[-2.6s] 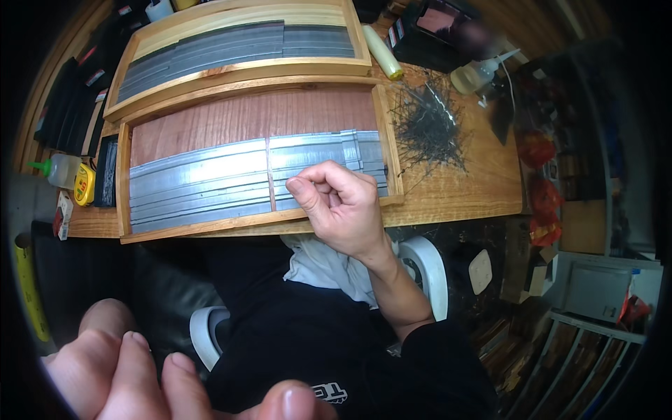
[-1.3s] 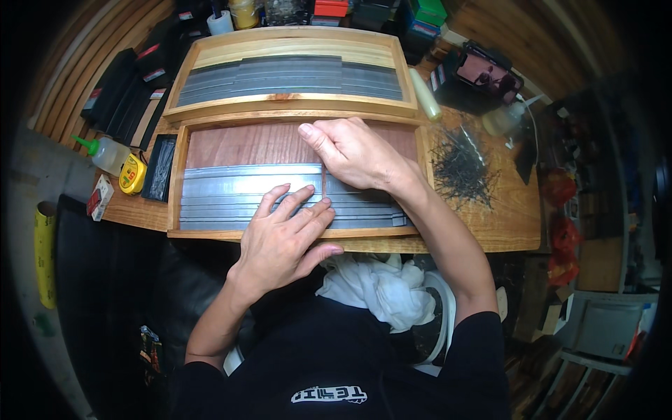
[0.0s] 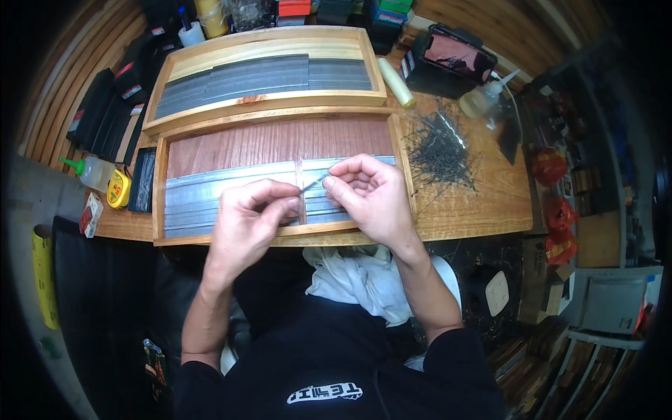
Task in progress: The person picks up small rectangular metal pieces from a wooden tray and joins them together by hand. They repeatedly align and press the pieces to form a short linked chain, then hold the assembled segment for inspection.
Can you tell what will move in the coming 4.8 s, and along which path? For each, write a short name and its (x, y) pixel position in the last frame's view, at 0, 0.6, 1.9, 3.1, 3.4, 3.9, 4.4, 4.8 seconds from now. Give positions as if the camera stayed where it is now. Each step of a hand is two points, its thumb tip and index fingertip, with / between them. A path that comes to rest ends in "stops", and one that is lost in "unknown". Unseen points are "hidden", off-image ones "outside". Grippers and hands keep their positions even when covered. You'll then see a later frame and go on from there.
segmented gray metal strip: hidden hidden (334, 200) (319, 278) (320, 285) (326, 292) stops
thin gray metal piece: (313, 185) (279, 195) (274, 182) hidden hidden hidden hidden hidden
left hand: (294, 199)/(297, 192) (260, 197)/(267, 193) (258, 200)/(261, 182) (326, 285)/(327, 264) (327, 296)/(330, 278) (333, 300)/(337, 285) (329, 284)/(334, 285) (330, 285)/(335, 287)
right hand: (326, 182)/(329, 173) (348, 182)/(350, 175) (335, 171)/(328, 164) (321, 270)/(316, 261) (325, 272)/(321, 263) (324, 272)/(319, 268) (319, 266)/(315, 267) (323, 263)/(316, 268)

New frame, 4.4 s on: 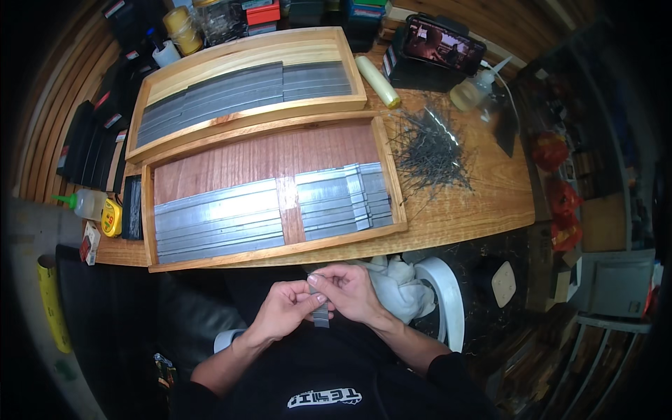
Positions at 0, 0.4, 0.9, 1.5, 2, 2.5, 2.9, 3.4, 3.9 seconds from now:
left hand: (324, 296)/(330, 296) (325, 297)/(331, 298) (318, 287)/(324, 285) (305, 284)/(319, 271) (306, 272)/(315, 260) (309, 266)/(315, 252) (319, 319)/(324, 315) (314, 287)/(321, 285) (318, 303)/(319, 302)
right hand: (313, 279)/(310, 279) (317, 275)/(311, 280) (313, 274)/(306, 279) (308, 294)/(297, 282) (302, 280)/(295, 270) (302, 273)/(295, 264) (305, 295)/(305, 293) (307, 274)/(300, 277) (309, 285)/(307, 281)

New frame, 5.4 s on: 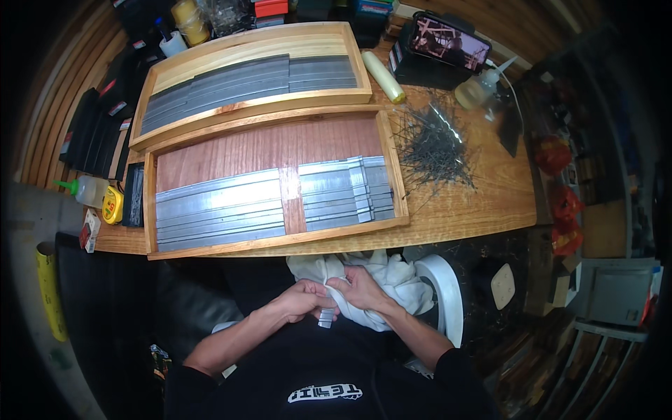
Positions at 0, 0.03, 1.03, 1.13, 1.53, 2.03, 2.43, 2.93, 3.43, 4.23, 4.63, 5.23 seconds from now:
segmented gray metal strip: (327, 315) (327, 315) (310, 291) (310, 292) (311, 300) (311, 309) (305, 291) (309, 286) (309, 290) (306, 294) hidden hidden
white cloth rag: (376, 286) (376, 286) (395, 281) stops
left hand: (336, 301)/(339, 302) (336, 303)/(339, 304) (312, 283)/(316, 280) (307, 291)/(311, 284) (299, 262)/(310, 249) (315, 302)/(322, 296) (309, 280)/(316, 279) (317, 297)/(318, 294) (308, 296)/(312, 287) (305, 297)/(310, 288) (307, 295)/(313, 284) (307, 295)/(313, 283)
right hand: (326, 282)/(328, 282) (328, 278)/(331, 277) (307, 275)/(302, 270) (308, 289)/(302, 276) (297, 270)/(292, 258) (306, 289)/(301, 281) (303, 265)/(297, 270) (306, 288)/(304, 282) (300, 296)/(296, 288) stops

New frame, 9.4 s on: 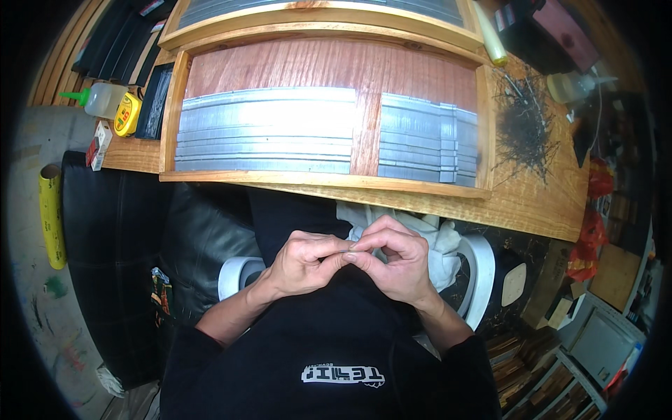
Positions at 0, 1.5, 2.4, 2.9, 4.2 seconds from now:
segmented gray metal strip: hidden (351, 247) (371, 244) (370, 225) (338, 246)
left hand: (354, 259)/(359, 246) (356, 253)/(363, 241) (374, 236)/(392, 218) (371, 218)/(391, 205) (348, 256)/(351, 247)
right hand: (348, 256)/(353, 247) (361, 249)/(365, 242) (377, 246)/(379, 234) (372, 227)/(381, 217) (337, 247)/(333, 237)

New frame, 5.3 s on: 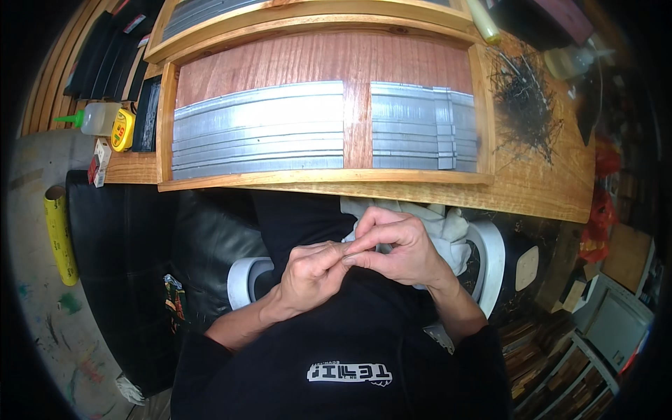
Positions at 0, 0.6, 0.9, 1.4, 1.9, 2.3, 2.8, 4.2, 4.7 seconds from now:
segmented gray metal strip: hidden hidden hidden (349, 253) (349, 253) (350, 253) (348, 250) (354, 260) (347, 230)
left hand: (352, 257)/(358, 245) (355, 259)/(360, 246) (349, 259)/(357, 246) (353, 256)/(357, 242) (354, 256)/(358, 243) (355, 257)/(359, 243) (357, 254)/(359, 241) (361, 257)/(371, 252) (350, 243)/(356, 235)
right hand: (351, 261)/(345, 249) (347, 262)/(343, 249) (346, 264)/(345, 249) (349, 258)/(349, 242) (351, 257)/(356, 251) (354, 255)/(359, 251) (353, 253)/(359, 247) (356, 240)/(351, 232) (341, 235)/(339, 224)

